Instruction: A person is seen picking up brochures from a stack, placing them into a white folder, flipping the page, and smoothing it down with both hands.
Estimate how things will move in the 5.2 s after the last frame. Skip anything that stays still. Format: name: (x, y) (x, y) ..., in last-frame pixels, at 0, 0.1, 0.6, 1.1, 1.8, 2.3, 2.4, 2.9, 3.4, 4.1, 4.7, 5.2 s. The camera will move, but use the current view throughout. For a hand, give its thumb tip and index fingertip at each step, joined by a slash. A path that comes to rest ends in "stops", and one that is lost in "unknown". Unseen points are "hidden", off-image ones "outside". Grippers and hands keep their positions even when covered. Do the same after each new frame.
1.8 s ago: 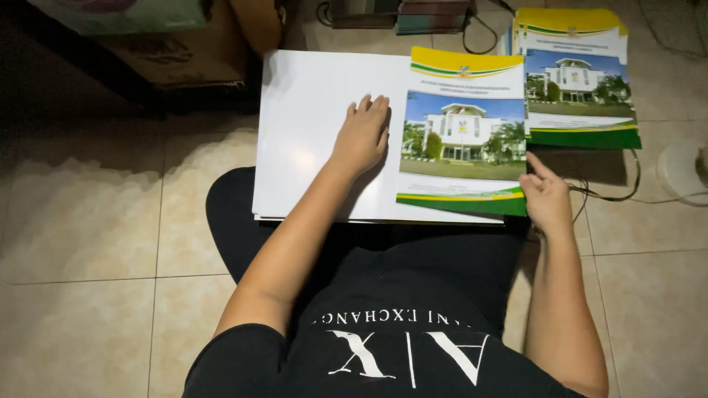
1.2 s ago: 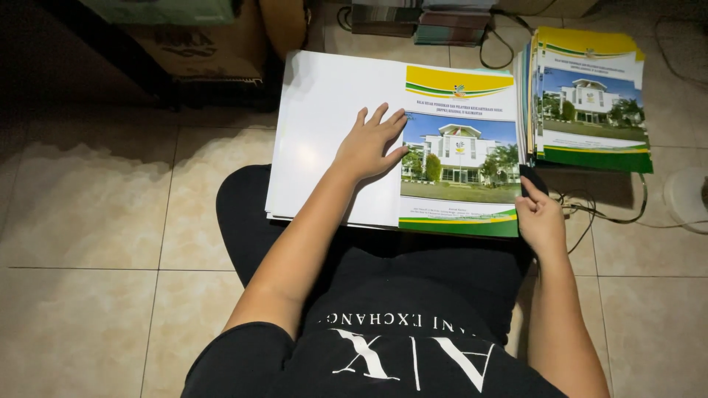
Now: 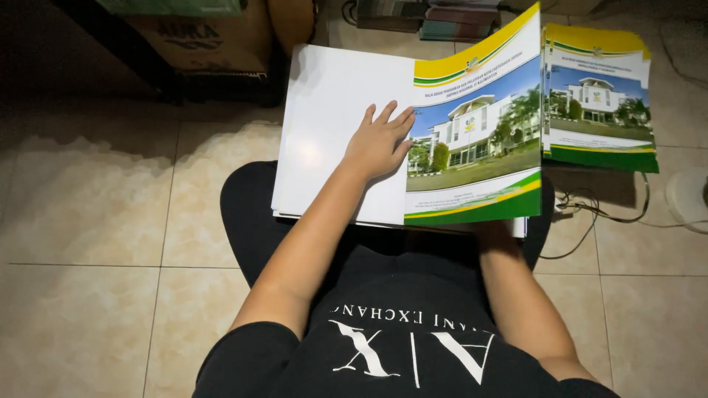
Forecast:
yellow and green brochure with white inside: (472, 135) (470, 131) (412, 140) (406, 136) stops
left hand: (411, 141)/(414, 117) (407, 140)/(414, 118) (341, 102)/(321, 66) (400, 123)/(409, 91) (392, 120)/(401, 94) (390, 125)/(399, 90) (393, 120)/(398, 95) (384, 117)/(388, 88) (381, 126)/(383, 87) (427, 185)/(420, 152) (425, 99)/(415, 71) (385, 118)/(384, 83)
right hand: (499, 175)/(490, 160) (464, 178)/(468, 160) (404, 177)/(409, 151) (409, 167)/(409, 139) (404, 173)/(411, 143) (407, 85)/(419, 57) (404, 99)/(417, 73) (404, 146)/(407, 114) (504, 83)/(467, 67) (453, 138)/(443, 114) (452, 140)/(446, 116) (402, 167)/(406, 136)

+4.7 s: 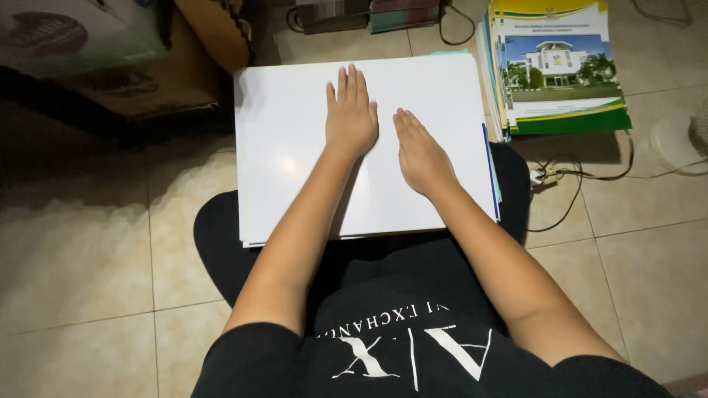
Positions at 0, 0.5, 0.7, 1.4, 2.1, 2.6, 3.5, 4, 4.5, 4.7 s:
yellow and green brochure with white inside: (365, 147) (361, 146) (360, 145) (360, 141) (361, 146) (362, 144) (364, 135) (359, 140) (361, 135) (361, 133)
left hand: (373, 102)/(358, 75) (334, 131)/(326, 96) (337, 128)/(327, 97) (333, 126)/(324, 95) (331, 126)/(322, 98) (330, 125)/(326, 100) (386, 116)/(374, 89) (376, 129)/(366, 102) (362, 127)/(352, 101) (359, 124)/(350, 99)
right hand: (405, 141)/(397, 116) (362, 177)/(361, 144) (350, 112)/(354, 81) (358, 182)/(363, 147) (354, 180)/(359, 145) (342, 91)/(356, 63) (409, 128)/(427, 103) (404, 133)/(420, 107) (511, 115)/(529, 102) (503, 122)/(528, 106)

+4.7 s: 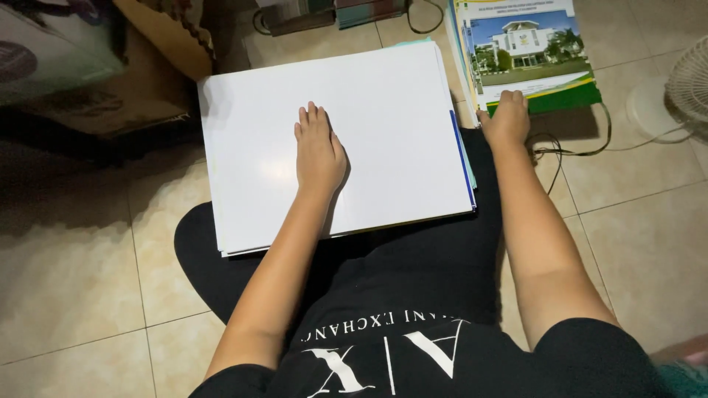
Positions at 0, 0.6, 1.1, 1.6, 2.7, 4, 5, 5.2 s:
yellow and green brochure with white inside: (334, 144) (330, 146) (329, 144) (325, 146) (306, 154) hidden hidden hidden
yellow and green brochure with white inside: (527, 46) (523, 43) (510, 31) (422, 108) (392, 142) (319, 158) (328, 153) (328, 148)
left hand: (330, 135)/(320, 111) (328, 135)/(320, 113) (329, 136)/(322, 116) (343, 142)/(336, 118) (348, 164)/(339, 131) (163, 135)/(186, 96) (311, 126)/(308, 101) (307, 123)/(307, 98)
right hand: (479, 117)/(502, 99) (523, 87)/(522, 92) (541, 57)/(538, 50) (489, 141)/(516, 119) (468, 177)/(471, 146) (340, 177)/(339, 150) (330, 151)/(328, 119) (333, 172)/(334, 140)

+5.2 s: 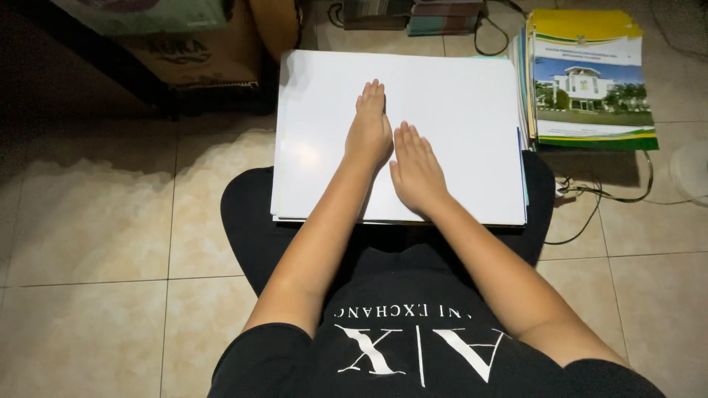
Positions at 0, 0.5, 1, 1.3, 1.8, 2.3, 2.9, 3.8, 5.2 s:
left hand: (377, 110)/(381, 87) (377, 107)/(373, 88) (375, 112)/(376, 88) (375, 103)/(372, 85) (369, 117)/(373, 86) (370, 118)/(372, 88) (417, 154)/(410, 125) (386, 113)/(379, 91) (381, 111)/(374, 90)
right hand: (393, 162)/(399, 132) (383, 94)/(397, 64) (388, 131)/(396, 101) (382, 94)/(398, 65) (387, 158)/(397, 123) (422, 106)/(440, 80) (437, 131)/(455, 109) (397, 166)/(398, 134) (393, 148)/(398, 115)

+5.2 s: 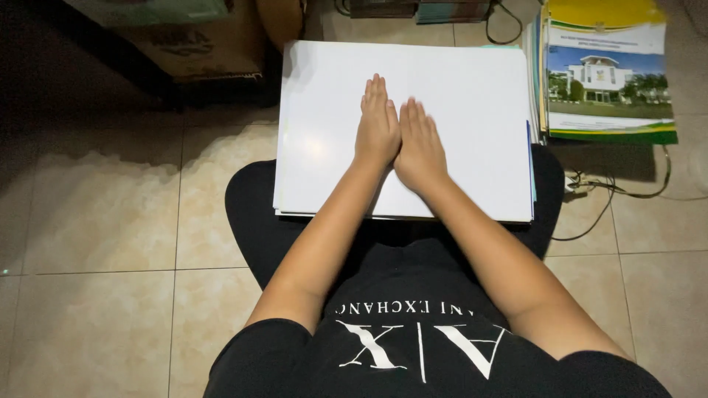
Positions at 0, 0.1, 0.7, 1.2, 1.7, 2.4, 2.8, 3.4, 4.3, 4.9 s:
yellow and green brochure with white inside: (608, 73) (608, 73) (608, 73) (608, 73) (608, 73) (608, 73) (608, 73) (608, 73) (602, 73) (497, 148)
left hand: (389, 103)/(382, 81) (387, 104)/(382, 82) (383, 100)/(376, 76) (382, 101)/(376, 80) (380, 101)/(373, 82) (417, 94)/(404, 67) (416, 120)/(407, 92) (408, 134)/(402, 107) (405, 131)/(396, 104) (405, 137)/(401, 113)
right hand: (400, 142)/(405, 107) (399, 166)/(406, 132) (393, 72)/(409, 43) (390, 182)/(400, 149) (439, 91)/(459, 69) (446, 112)/(464, 90) (446, 111)/(462, 89) (443, 174)/(456, 138) (587, 112)/(581, 120) (549, 194)/(579, 170)

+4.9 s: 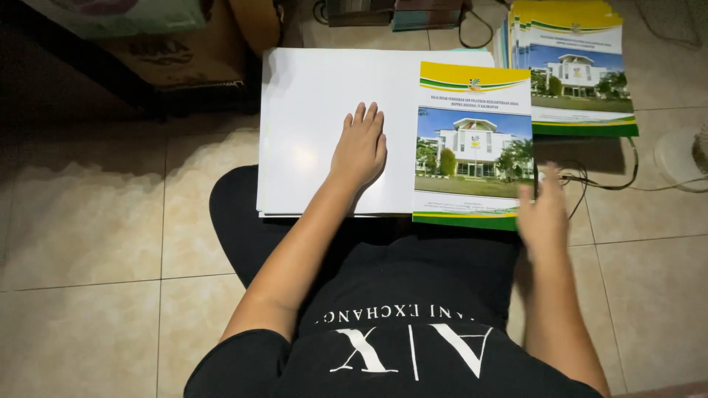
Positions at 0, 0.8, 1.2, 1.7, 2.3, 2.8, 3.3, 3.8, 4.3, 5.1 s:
yellow and green brochure with white inside: (382, 130) (358, 132) (358, 132) (358, 132) (358, 132) (358, 132) hidden hidden hidden hidden
yellow and green brochure with white inside: (473, 146) (450, 133) (447, 133) (446, 133) (442, 125) (390, 135) (386, 131) stops
left hand: (382, 137)/(378, 114) (393, 147)/(390, 121) (396, 152)/(390, 120) (396, 153)/(390, 121) (395, 152)/(390, 124) (340, 124)/(343, 103) (353, 110)/(341, 85) (379, 114)/(382, 94) (372, 109)/(370, 85) (367, 107)/(364, 85)
right hand: (525, 190)/(552, 165) (513, 170)/(514, 148) (509, 169)/(510, 148) (510, 162)/(509, 146) (525, 139)/(490, 129) (384, 163)/(389, 135) (384, 161)/(380, 135) (387, 162)/(380, 135) (380, 163)/(383, 133) (383, 129)/(380, 99)

